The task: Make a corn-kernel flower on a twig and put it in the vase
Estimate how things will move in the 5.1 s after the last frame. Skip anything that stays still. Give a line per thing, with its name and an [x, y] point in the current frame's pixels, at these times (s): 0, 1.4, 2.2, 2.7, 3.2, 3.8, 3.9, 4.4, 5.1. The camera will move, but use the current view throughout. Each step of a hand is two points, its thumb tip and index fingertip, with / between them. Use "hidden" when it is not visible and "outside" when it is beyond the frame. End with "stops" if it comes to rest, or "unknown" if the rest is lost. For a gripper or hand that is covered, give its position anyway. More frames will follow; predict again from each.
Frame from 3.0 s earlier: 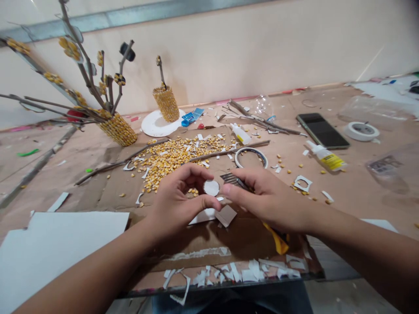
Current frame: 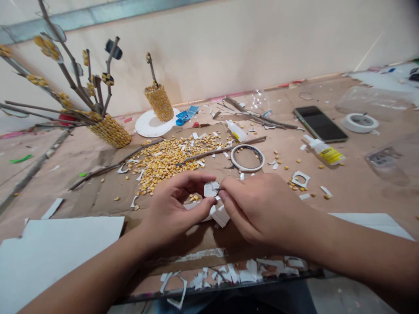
yellow utility knife: hidden hidden hidden hidden [262, 226] [255, 227] [255, 227] [254, 226] [251, 220]
left hand: [214, 199]/[215, 181] [213, 197]/[214, 181] [213, 196]/[217, 182] [221, 197]/[216, 187] [214, 196]/[209, 176] [210, 193]/[213, 192] [210, 193]/[213, 193] [213, 189]/[203, 189] [213, 183]/[211, 182]
right hand: [222, 196]/[224, 199] [223, 193]/[230, 205] [223, 193]/[230, 205] [220, 192]/[221, 193] [221, 193]/[219, 194] [219, 193]/[218, 193] [218, 193]/[217, 194] [219, 188]/[221, 192] [218, 194]/[220, 202]

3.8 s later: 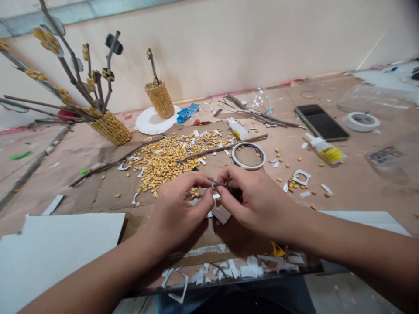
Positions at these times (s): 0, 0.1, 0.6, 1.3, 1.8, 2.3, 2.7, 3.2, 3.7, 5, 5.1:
small white cardboard disc: [213, 184] [213, 184] [211, 184] [207, 183] [204, 179] [212, 184] [211, 183] [210, 182] [212, 183] stops
yellow utility knife: [257, 223] [256, 223] [256, 222] [253, 217] [252, 217] [259, 221] [259, 222] [258, 222] [262, 225] [274, 232] [272, 229]
left hand: [211, 190]/[214, 189] [212, 190]/[214, 190] [214, 186]/[204, 185] [214, 180]/[213, 179] [213, 179]/[212, 173] [225, 190]/[222, 174] [225, 190]/[221, 173] [223, 188]/[222, 172] [224, 193]/[222, 171] [219, 196]/[223, 174] [218, 195]/[221, 173]
right hand: [220, 190]/[219, 190] [220, 190]/[219, 191] [220, 185]/[222, 188] [219, 191]/[221, 198] [219, 190]/[221, 196] [224, 188]/[223, 200] [222, 188]/[222, 200] [223, 187]/[224, 201] [223, 189]/[225, 203] stops

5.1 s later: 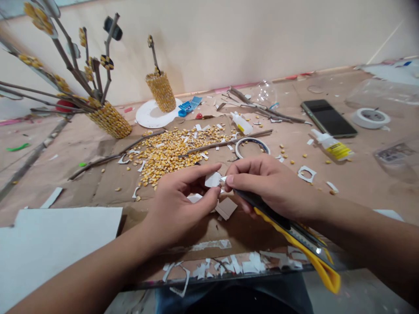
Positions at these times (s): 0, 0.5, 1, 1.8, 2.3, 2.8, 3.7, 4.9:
small white cardboard disc: [213, 180] [215, 178] [221, 178] [223, 171] [217, 178] [206, 169] [217, 180] [217, 178]
yellow utility knife: [278, 225] [271, 214] [272, 217] [277, 210] [280, 214] [272, 223] stops
thin white tape roll: [253, 150] [253, 150] [253, 150] [253, 150] [253, 150] [253, 151] [245, 155] [251, 177]
left hand: [222, 190]/[225, 167] [230, 186]/[232, 167] [216, 186]/[218, 181] [214, 193]/[219, 200] [220, 186]/[223, 170] [208, 175]/[211, 161] [216, 184]/[228, 173] [221, 187]/[226, 170]
right hand: [221, 183]/[233, 197] [221, 179]/[232, 188] [224, 187]/[232, 188] [228, 180]/[233, 179] [222, 185]/[230, 184] [241, 156]/[250, 164] [243, 171]/[247, 173] [232, 175]/[233, 175]

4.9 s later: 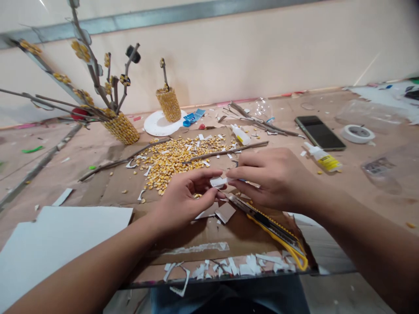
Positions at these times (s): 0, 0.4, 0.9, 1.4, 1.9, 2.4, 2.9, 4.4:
small white cardboard disc: [218, 182] [219, 185] [217, 186] [212, 188] [215, 185] [201, 173] [193, 165] [207, 172]
thin white tape roll: [247, 181] [248, 183] [246, 187] [244, 192] [245, 172] [254, 157] [240, 165] [248, 161]
left hand: [221, 190]/[226, 176] [222, 195]/[228, 178] [226, 189]/[226, 182] [224, 188]/[221, 190] [226, 184]/[219, 183] [193, 151]/[189, 151] [196, 169]/[199, 159] [218, 180]/[211, 167]
right hand: [231, 180]/[232, 181] [231, 181]/[233, 182] [230, 184]/[229, 184] [225, 185]/[230, 189] [233, 197]/[223, 195] [248, 171]/[241, 169] [236, 171]/[233, 165] [239, 200]/[243, 201]

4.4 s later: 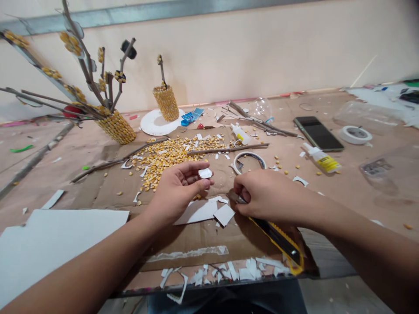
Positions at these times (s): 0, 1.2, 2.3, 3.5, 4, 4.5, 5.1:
small white cardboard disc: [206, 174] [213, 183] [214, 185] stops
left hand: [217, 182]/[210, 168] [225, 191]/[222, 177] [224, 192]/[224, 178] [219, 192]/[223, 179] [219, 192]/[224, 179] [220, 194]/[227, 181] [220, 193]/[228, 180]
right hand: [238, 202]/[243, 203] [223, 182]/[229, 195] [223, 184]/[228, 197] [222, 187]/[228, 198] [222, 189]/[227, 200] [223, 190]/[229, 199] [221, 190]/[225, 187]

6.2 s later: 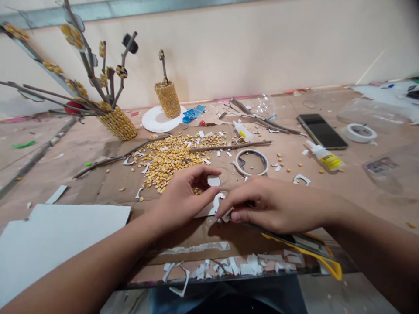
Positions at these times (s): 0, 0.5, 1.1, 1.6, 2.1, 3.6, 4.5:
small white cardboard disc: [214, 181] [212, 180] [199, 162] [187, 154] hidden [205, 171] [206, 171]
yellow utility knife: [288, 240] [273, 240] [272, 244] stops
long straight bare twig: [230, 147] [230, 147] [228, 147] [230, 130] [230, 124] [261, 159] [266, 152]
left hand: [220, 189]/[222, 177] [221, 187]/[217, 176] [206, 170]/[204, 158] [195, 155]/[192, 145] [164, 134]/[167, 137] [216, 181]/[216, 163] [217, 180]/[216, 162]
right hand: [232, 217]/[217, 224] [227, 215]/[229, 219] [262, 146]/[259, 143] [274, 109]/[272, 120] [299, 91]/[290, 108] [242, 156]/[252, 166] [236, 159]/[250, 162]

